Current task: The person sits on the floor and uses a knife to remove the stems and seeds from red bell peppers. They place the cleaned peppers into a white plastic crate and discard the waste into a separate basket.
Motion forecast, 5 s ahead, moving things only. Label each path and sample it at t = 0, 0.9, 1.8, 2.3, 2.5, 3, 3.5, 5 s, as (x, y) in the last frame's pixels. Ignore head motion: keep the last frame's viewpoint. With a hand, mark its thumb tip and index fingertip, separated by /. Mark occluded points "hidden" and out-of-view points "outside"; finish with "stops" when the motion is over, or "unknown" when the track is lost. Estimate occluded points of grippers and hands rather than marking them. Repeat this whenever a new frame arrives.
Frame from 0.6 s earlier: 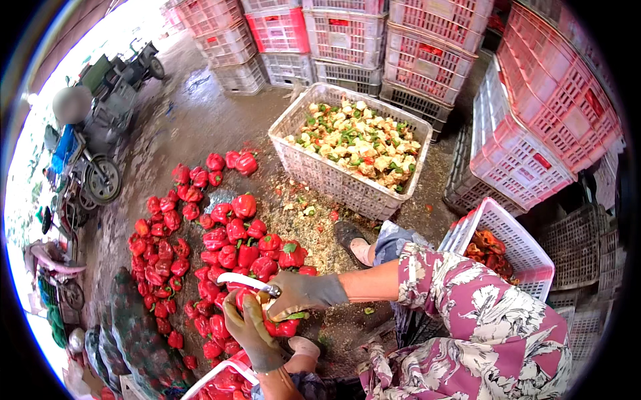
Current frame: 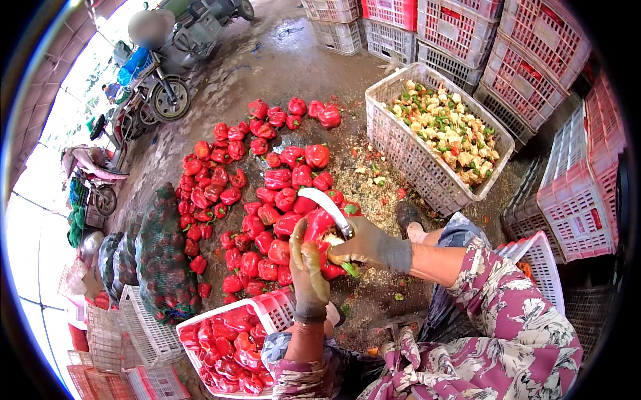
curved knife: (330, 209) (381, 153) (345, 183) (327, 184) (318, 194) (306, 201) (302, 195) (308, 204)
red bell pepper: (319, 232) (305, 241) (317, 223) (177, 329) (205, 336) (208, 331) (205, 330) hidden
pepper core with green stem: (340, 255) (367, 201) hidden hidden hidden hidden hidden hidden
left hand: (310, 244)/(307, 225) (264, 241)/(297, 214) (302, 228)/(296, 216) (180, 328)/(166, 327) (225, 325)/(206, 326) (236, 317)/(215, 316) (227, 315)/(207, 314) (200, 331)/(191, 329)
right hand: (327, 256)/(326, 247) (367, 207)/(363, 190) (337, 223)/(321, 197) (324, 217)/(316, 207) (314, 224)/(309, 215) (303, 229)/(300, 222) (298, 225)/(297, 217) (305, 229)/(305, 224)

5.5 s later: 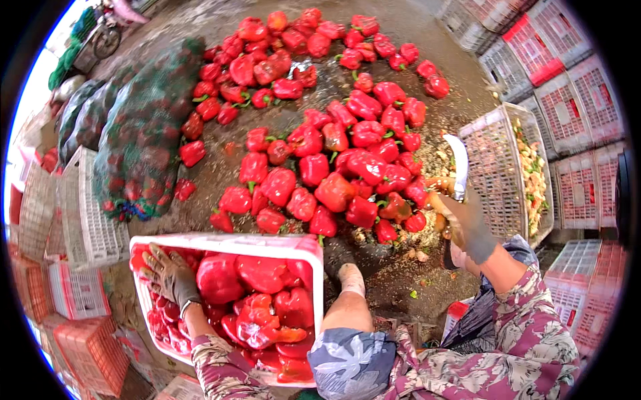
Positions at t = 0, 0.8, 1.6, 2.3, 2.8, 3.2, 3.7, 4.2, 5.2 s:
curved knife: (461, 172) (517, 194) (477, 214) (462, 233) (503, 204) (518, 206) (518, 205) (538, 170) (480, 203)
red bell pepper: hidden (355, 162) (468, 204) (485, 176) (494, 231) (499, 246) (484, 229) (382, 181) (468, 230)
left hand: (172, 256)/(152, 246) (355, 180)/(371, 158) (480, 216)/(459, 169) (486, 186)/(474, 141) (505, 232)/(493, 200) (512, 247)/(499, 214) (494, 199)/(474, 182) (326, 182)/(310, 170) (466, 240)/(487, 207)
right hand: (436, 197)/(428, 189) (503, 212)/(492, 200) (476, 236)/(477, 224) (468, 244)/(469, 233) (496, 243)/(498, 193) (510, 249)/(507, 212) (502, 239)/(502, 205) (493, 192)/(489, 171) (470, 224)/(482, 181)

